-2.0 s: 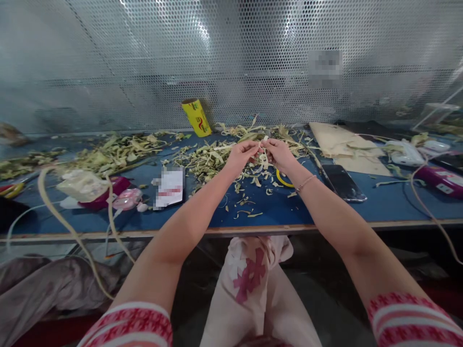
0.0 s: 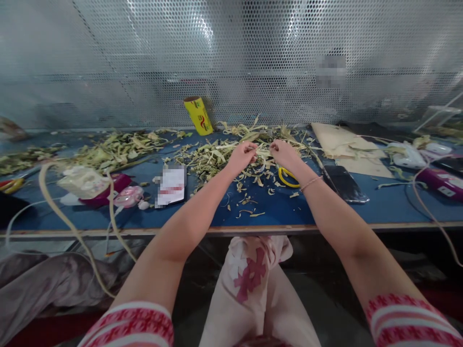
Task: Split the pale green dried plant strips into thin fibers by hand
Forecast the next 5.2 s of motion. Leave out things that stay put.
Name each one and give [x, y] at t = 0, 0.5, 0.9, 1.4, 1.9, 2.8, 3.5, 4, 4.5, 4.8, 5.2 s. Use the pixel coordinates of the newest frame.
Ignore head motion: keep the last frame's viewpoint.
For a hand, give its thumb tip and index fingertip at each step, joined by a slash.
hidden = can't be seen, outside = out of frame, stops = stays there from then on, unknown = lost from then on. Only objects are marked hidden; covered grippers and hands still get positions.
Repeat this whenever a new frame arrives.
right hand: [269, 150]/[269, 150] [261, 158]/[261, 158] [263, 150]/[260, 153] [263, 149]/[264, 150] [261, 149]/[261, 152] [264, 154]/[255, 150] [332, 183]/[351, 178] [333, 181]/[349, 177] [332, 182]/[344, 171] [353, 191]/[358, 172] [351, 196]/[353, 174]

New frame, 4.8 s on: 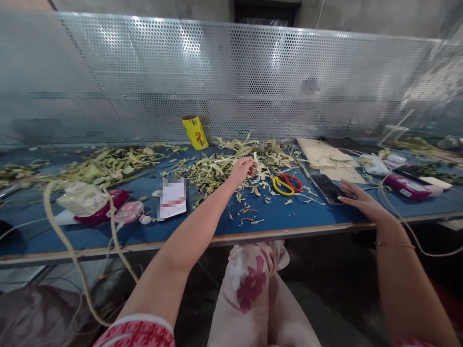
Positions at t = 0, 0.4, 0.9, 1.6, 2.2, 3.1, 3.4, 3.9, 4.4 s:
left hand: [254, 160]/[256, 166] [254, 160]/[255, 165] [255, 163]/[258, 167] [259, 166]/[260, 170] [260, 172]/[263, 171] [258, 161]/[258, 166] [257, 160]/[255, 166] [261, 164]/[258, 166] [260, 170]/[258, 166]
right hand: [336, 196]/[339, 180] [335, 200]/[334, 181] [292, 163]/[290, 164] [258, 163]/[257, 163] [256, 166]/[260, 167] [257, 164]/[258, 162] stops

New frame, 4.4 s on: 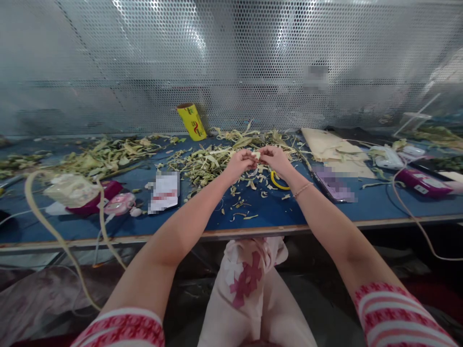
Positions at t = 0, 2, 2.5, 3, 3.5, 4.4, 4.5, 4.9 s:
pale green dried plant strip: [257, 155] [245, 149] [235, 144] [249, 152] stops
left hand: [257, 163]/[254, 158] [247, 149]/[250, 155] [239, 146]/[241, 149] [251, 153]/[247, 154] [255, 154]/[253, 154] [250, 154]/[248, 155] stops
right hand: [255, 156]/[256, 154] [336, 179]/[326, 176] [247, 158]/[246, 164] [249, 151]/[249, 153] [252, 151]/[253, 151] [249, 155]/[249, 154] [247, 154]/[247, 154] [297, 175]/[303, 158]

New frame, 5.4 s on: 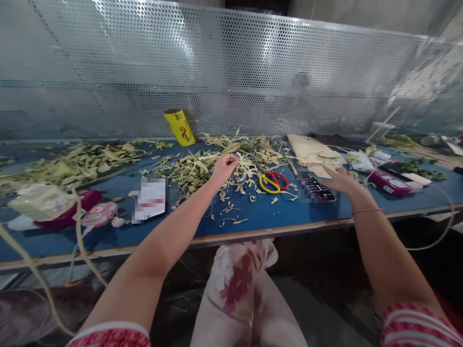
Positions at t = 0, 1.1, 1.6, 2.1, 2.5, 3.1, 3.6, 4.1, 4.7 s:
right hand: [314, 178]/[322, 166] [245, 163]/[241, 165] [307, 176]/[304, 181] [300, 165]/[299, 165] [241, 161]/[241, 161] [239, 162]/[239, 161] [239, 157]/[243, 161] stops

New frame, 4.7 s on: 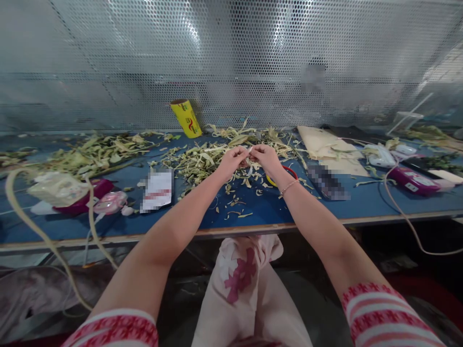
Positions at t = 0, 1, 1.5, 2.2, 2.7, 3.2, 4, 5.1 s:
right hand: [246, 150]/[249, 151] [245, 156]/[248, 150] [247, 148]/[252, 150] [248, 151]/[247, 151] [244, 155]/[243, 154] [248, 151]/[248, 149] [253, 153]/[251, 142] [247, 154]/[251, 148]

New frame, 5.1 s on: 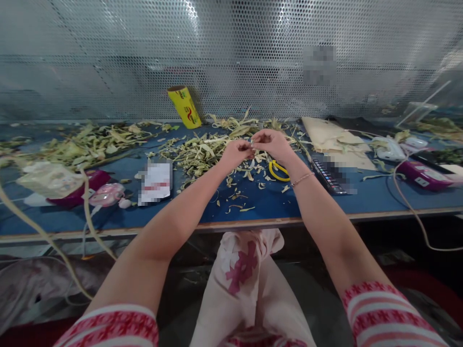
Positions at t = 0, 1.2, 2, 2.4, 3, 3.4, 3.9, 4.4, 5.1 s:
left hand: [255, 151]/[253, 151] [255, 145]/[249, 141] [253, 147]/[249, 141] [252, 148]/[249, 141] [252, 147]/[249, 141] [255, 150]/[257, 138] [257, 143]/[256, 137] [261, 148]/[257, 137] [251, 134]/[248, 143]
right hand: [250, 146]/[253, 139] [252, 138]/[257, 143] [251, 139]/[256, 141] [253, 132]/[257, 139] [256, 133]/[260, 144] [259, 132]/[262, 142] [258, 135]/[259, 140] [259, 131]/[262, 138] [262, 127]/[256, 130]

